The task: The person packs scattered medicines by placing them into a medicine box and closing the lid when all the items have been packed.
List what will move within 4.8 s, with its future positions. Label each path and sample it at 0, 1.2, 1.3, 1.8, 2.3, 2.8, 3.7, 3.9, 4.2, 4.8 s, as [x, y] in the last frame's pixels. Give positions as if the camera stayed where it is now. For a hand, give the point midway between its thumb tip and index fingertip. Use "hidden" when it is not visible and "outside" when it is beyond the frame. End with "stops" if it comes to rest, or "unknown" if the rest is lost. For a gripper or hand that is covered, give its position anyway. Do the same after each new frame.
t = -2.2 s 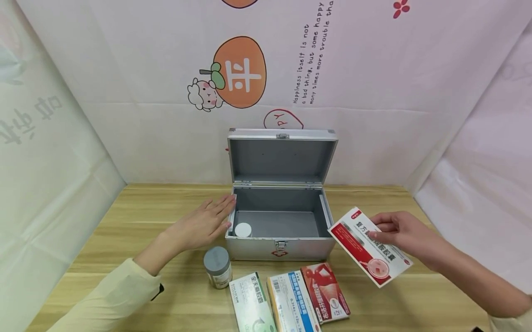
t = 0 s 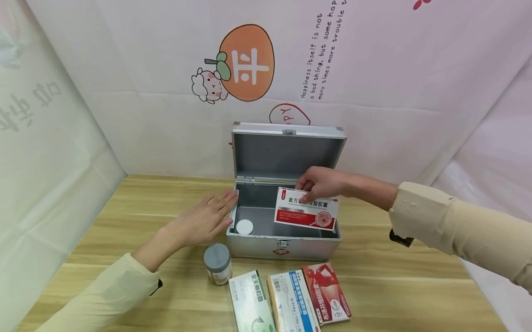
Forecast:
white medicine box with red stripe: [306, 209] [282, 225] [281, 227] [279, 232] stops
right hand: [304, 201] [280, 219] [278, 220] [277, 228] [277, 229] [281, 228] [297, 219] [305, 224] [316, 232] [333, 263]

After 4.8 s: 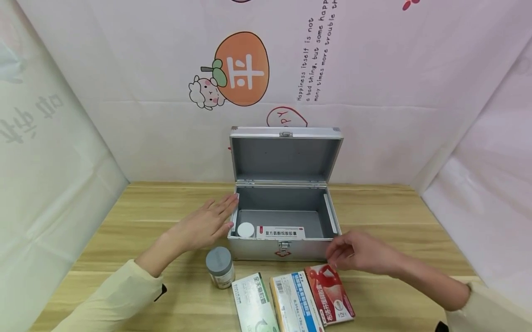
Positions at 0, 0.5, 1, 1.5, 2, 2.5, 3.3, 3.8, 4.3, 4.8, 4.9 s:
red medicine box: [330, 294] [330, 294] [330, 293] [335, 294] [335, 294] [333, 294] [335, 292] [344, 291] [347, 286] [347, 280] [347, 278]
right hand: [334, 263] [341, 277] [334, 279] [337, 277] [333, 280] [332, 283] [340, 277] [348, 279] [352, 272] [353, 265] [353, 264]

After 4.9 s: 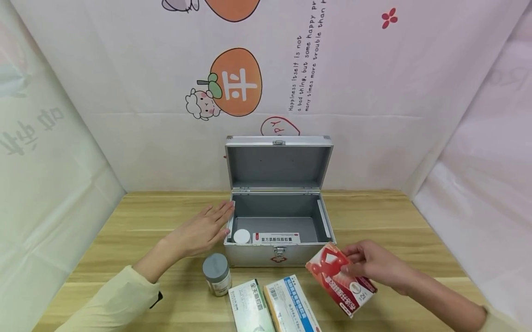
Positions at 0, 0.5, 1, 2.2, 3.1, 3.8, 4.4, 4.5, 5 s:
red medicine box: [341, 279] [341, 265] [340, 256] [323, 232] [314, 225] [306, 219] [295, 219] [294, 220] [283, 220]
right hand: [346, 265] [343, 251] [340, 243] [322, 222] [311, 215] [303, 212] [294, 213] [292, 213] [283, 215]

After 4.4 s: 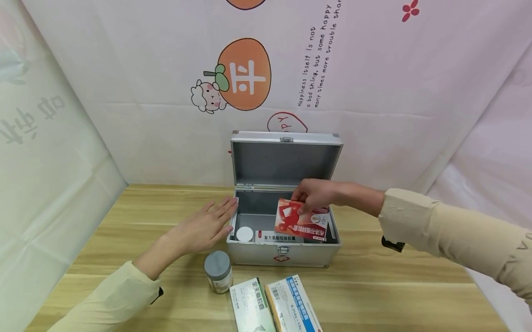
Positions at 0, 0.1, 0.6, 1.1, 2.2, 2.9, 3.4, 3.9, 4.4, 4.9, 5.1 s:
red medicine box: [302, 220] [300, 221] [289, 220] [282, 229] [278, 236] stops
right hand: [300, 213] [298, 214] [288, 215] [282, 224] [275, 235] [280, 224] [289, 222] [299, 226] [308, 238] [314, 254] [315, 262]

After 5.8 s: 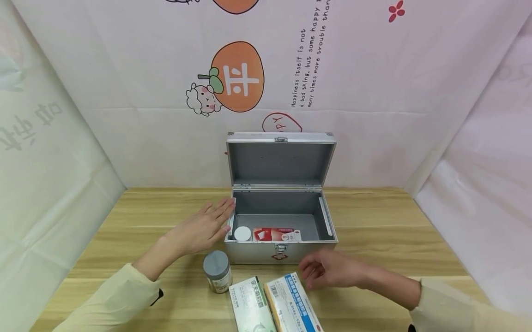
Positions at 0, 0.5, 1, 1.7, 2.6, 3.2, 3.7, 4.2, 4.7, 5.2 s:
blue, white and yellow medicine box: [293, 306] [293, 306] [294, 307] [293, 306] [298, 304] [305, 300] [311, 295] [317, 288] [317, 276] [317, 260]
right hand: [308, 282] [305, 288] [298, 291] [298, 291] [300, 296] [306, 291] [313, 283] [319, 276] [320, 262] [320, 249]

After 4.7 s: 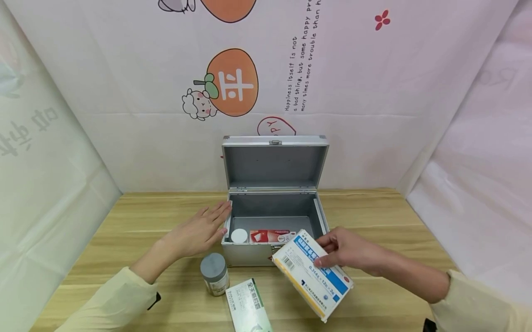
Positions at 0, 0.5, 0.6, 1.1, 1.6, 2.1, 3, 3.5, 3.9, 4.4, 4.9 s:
blue, white and yellow medicine box: [313, 274] [312, 259] [312, 256] [310, 241] [308, 226] [300, 219] [285, 215] [279, 223] [277, 229] [274, 231] [273, 234]
right hand: [315, 261] [315, 248] [315, 245] [313, 230] [308, 219] [299, 211] [284, 208] [280, 219] [276, 225] stops

